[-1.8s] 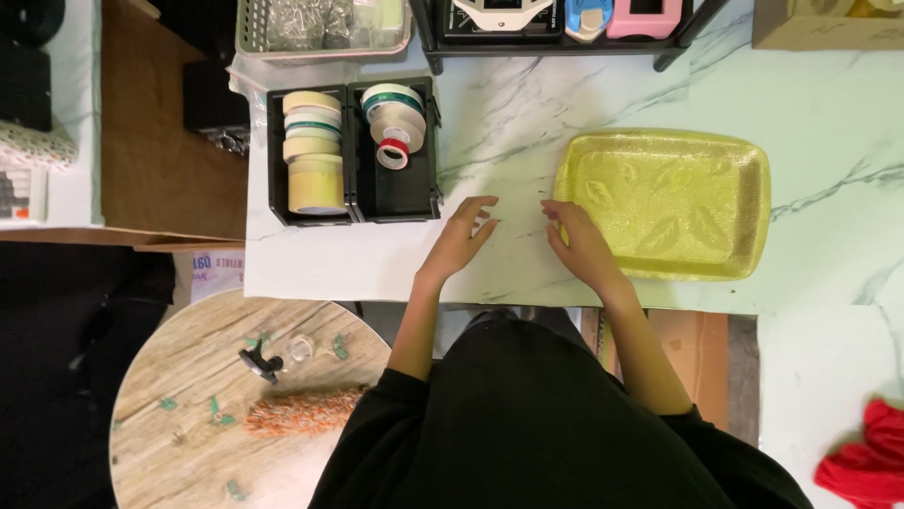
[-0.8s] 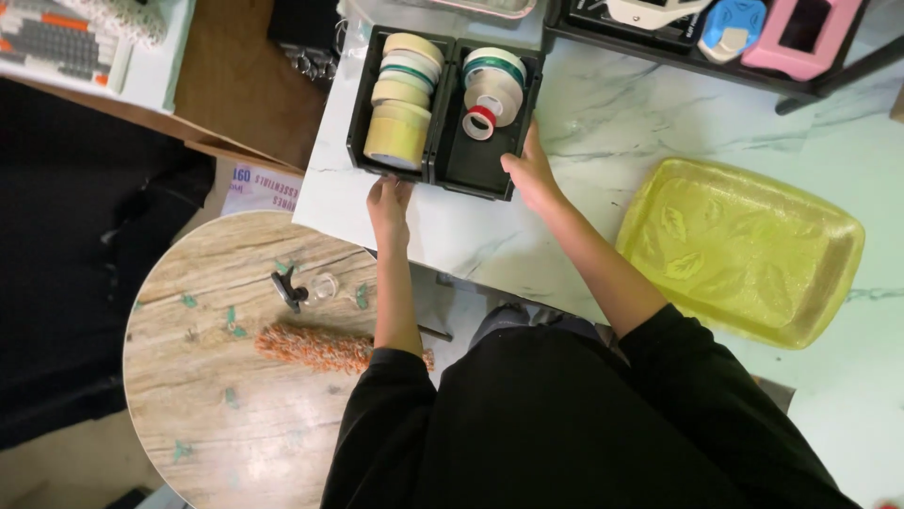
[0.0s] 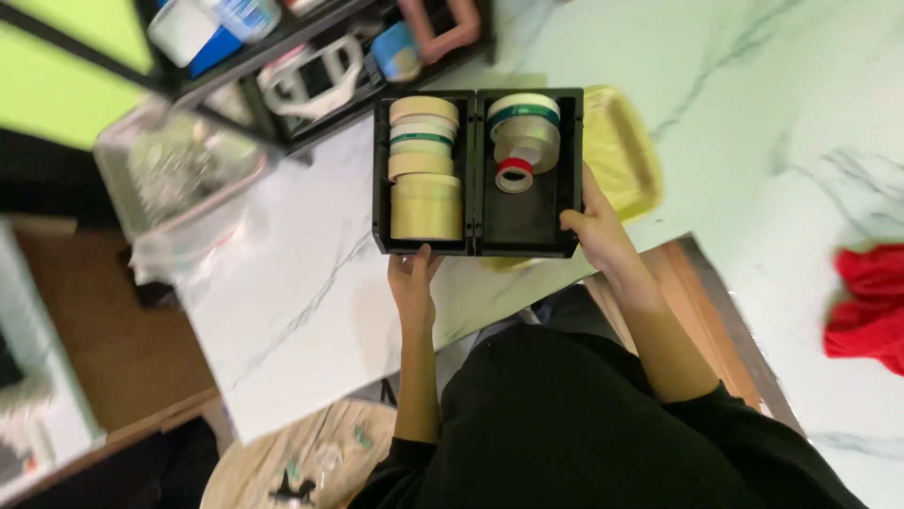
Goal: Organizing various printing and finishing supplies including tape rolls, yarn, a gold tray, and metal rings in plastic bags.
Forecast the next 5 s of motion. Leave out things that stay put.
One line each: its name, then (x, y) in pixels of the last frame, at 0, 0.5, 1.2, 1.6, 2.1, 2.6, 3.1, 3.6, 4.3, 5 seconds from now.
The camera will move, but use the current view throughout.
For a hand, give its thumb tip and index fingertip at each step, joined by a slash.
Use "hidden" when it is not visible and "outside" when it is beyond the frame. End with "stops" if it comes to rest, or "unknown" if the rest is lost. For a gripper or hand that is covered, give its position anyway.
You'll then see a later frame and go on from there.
black two-compartment tape organizer: (477, 173) (856, 143) outside outside outside outside outside stops
left hand: (425, 247)/(420, 242) (682, 173)/(670, 159) (850, 63)/(832, 57) outside outside outside outside outside outside outside
right hand: (563, 227)/(566, 151) (853, 251)/outside outside outside outside outside outside outside outside outside

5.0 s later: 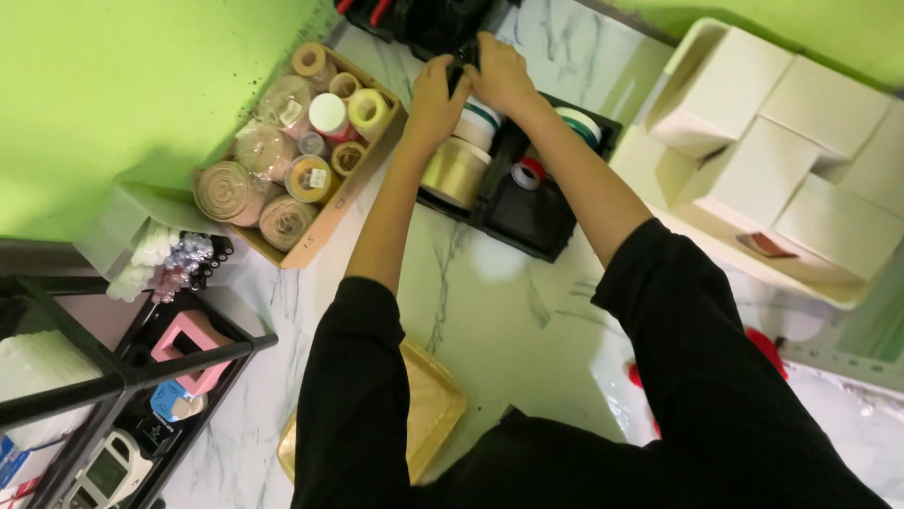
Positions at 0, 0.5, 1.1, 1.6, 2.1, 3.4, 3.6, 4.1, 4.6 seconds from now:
black tool bin with pliers: (424, 20) (444, 13) (433, 29) (427, 44) (420, 67) (369, 56) (372, 56) (334, 12) (313, 13)
left hand: (466, 78)/(449, 57) (451, 31)/(447, 60) (408, 65)/(402, 33) (416, 81)/(408, 72) (371, 172)/(329, 109) (349, 181)/(306, 123) (354, 181)/(310, 124) (332, 108)/(310, 91) (330, 97)/(308, 86)
right hand: (468, 63)/(476, 33) (483, 58)/(515, 24) (494, 61)/(522, 28) (504, 69)/(525, 21) (495, 88)/(514, 39) (392, 88)/(419, 43) (392, 84)/(398, 56) (375, 20)/outside (359, 36)/outside

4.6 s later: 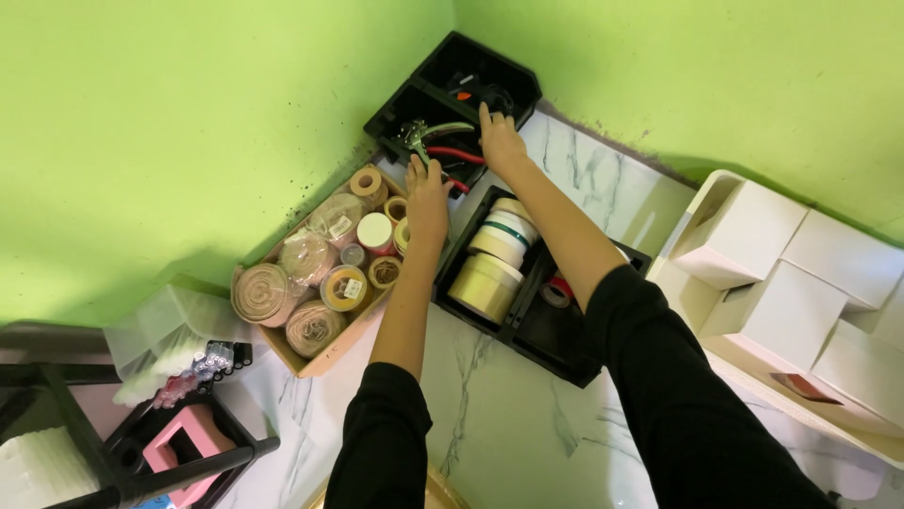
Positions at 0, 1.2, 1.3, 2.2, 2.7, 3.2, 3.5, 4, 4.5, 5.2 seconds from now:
black two-compartment tape organizer: (531, 283) (592, 243) (602, 232) (638, 191) (672, 170) stops
black tool bin with pliers: (453, 113) (490, 104) stops
small red tape roll: (557, 293) (557, 293) (557, 293) (557, 293) (651, 228) (652, 236) (666, 219) (666, 228) (682, 218) (675, 214)
stack of clear, white and green tape rolls: (621, 256) (621, 256) (621, 256) (621, 256) (698, 186) (706, 188) (711, 177) (706, 175) stops
left hand: (449, 181)/(434, 168) (533, 221)/(529, 200) (542, 209)/(538, 188) (594, 242)/(551, 164) (640, 232)/(652, 207) (656, 245)/(656, 235) (663, 223)/(657, 214) (651, 219)/(669, 201) (669, 214)/(680, 185) (663, 212)/(667, 192)
right hand: (486, 139)/(485, 100) (681, 233)/(660, 198) (684, 219)/(673, 185) (629, 277)/(635, 235) (661, 224)/(675, 168) (677, 213)/(687, 163) (689, 191)/(696, 145) (698, 187)/(696, 151) (697, 196)/(705, 165) (692, 192)/(711, 155)

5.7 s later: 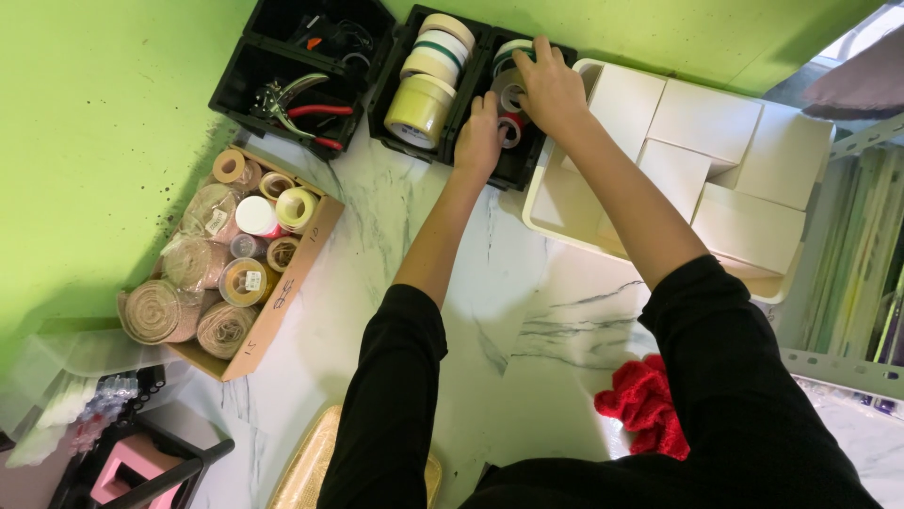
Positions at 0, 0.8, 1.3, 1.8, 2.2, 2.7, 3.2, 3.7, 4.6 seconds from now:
small red tape roll: (508, 130) (505, 246) hidden hidden hidden hidden hidden hidden hidden
stack of clear, white and green tape rolls: (511, 76) (515, 218) hidden hidden hidden hidden hidden hidden hidden
gold rectangular tray: (304, 472) (304, 472) outside outside outside outside (543, 478) (515, 481) (478, 485)
red cloth: (641, 403) (641, 403) (641, 403) (641, 403) (641, 403) (641, 403) (685, 449) (558, 492) outside
left hand: (503, 130)/(492, 101) (434, 377)/(425, 356) outside outside outside outside/(413, 491) (459, 503)/(460, 480) outside/(438, 506) outside
right hand: (525, 102)/(518, 52) (460, 383)/(437, 355) outside/(388, 508) outside outside outside (660, 469)/(676, 425) outside/(519, 494) outside

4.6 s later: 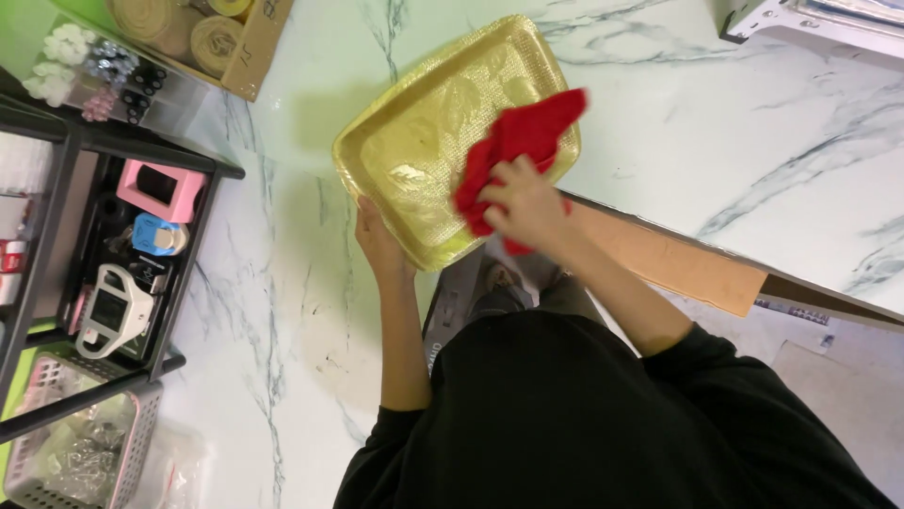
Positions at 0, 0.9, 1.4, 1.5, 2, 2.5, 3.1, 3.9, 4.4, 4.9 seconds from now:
gold rectangular tray: (455, 144) (471, 162) (444, 152) (449, 154) (367, 195) (337, 253) (347, 262) (361, 258) (362, 252) (364, 246)
red cloth: (517, 153) (468, 125) (441, 180) (441, 171) (461, 103) (429, 151) (433, 192) stops
cardboard box of ribbon and twine rolls: (201, 35) (201, 35) (201, 35) (201, 35) (201, 35) (201, 35) (201, 35) (214, 27) (217, 22) (222, 16)
left hand: (361, 199)/(376, 184) (374, 207)/(396, 191) (346, 216)/(370, 195) (353, 217)/(374, 194) (295, 269)/(313, 242) (299, 329)/(314, 301) (330, 324)/(308, 329) (337, 324)/(315, 331) (341, 313)/(315, 318) (342, 310)/(319, 314)
right hand: (493, 211)/(486, 199) (404, 164)/(408, 136) (409, 255)/(402, 234) (403, 239)/(396, 218) (409, 138)/(403, 109) (388, 194)/(373, 175) (173, 161)/(158, 157) (149, 129)/(143, 120) (252, 150)/(232, 129) (249, 128)/(230, 112)

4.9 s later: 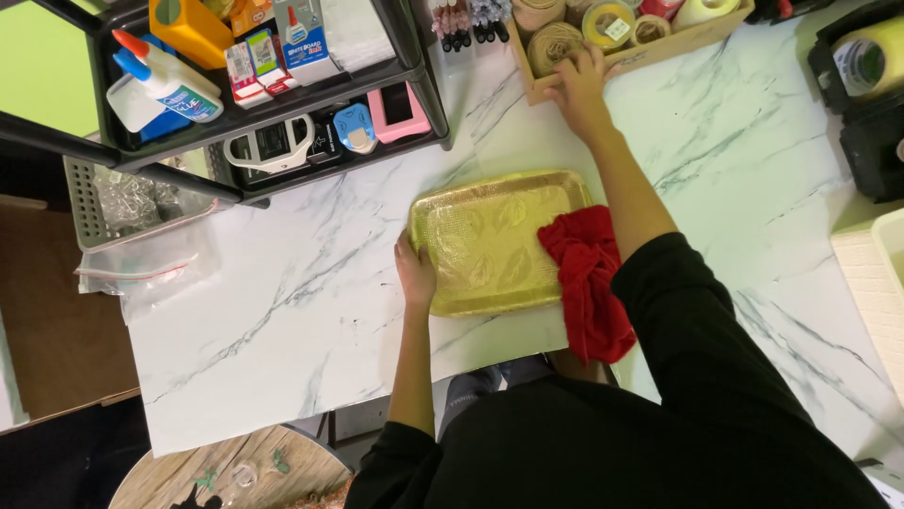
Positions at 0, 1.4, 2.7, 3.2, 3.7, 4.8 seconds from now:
gold rectangular tray: (501, 243) (451, 278) (389, 285) (624, 206) (812, 160) (702, 147)
red cloth: (589, 276) (416, 281) (519, 301) (657, 282) stops
cardboard box of ribbon and twine rolls: (629, 31) (590, 45) stops
left hand: (422, 246)/(406, 228) (387, 293)/(385, 268) (335, 330)/(323, 308) (506, 202)/(515, 191) (688, 141)/(678, 110) (376, 296)/(377, 272)
right hand: (545, 93)/(554, 73) (398, 271)/(373, 248) (522, 289)/(513, 269) (755, 230)/(741, 211) (831, 243)/(825, 228) (458, 285)/(452, 258)

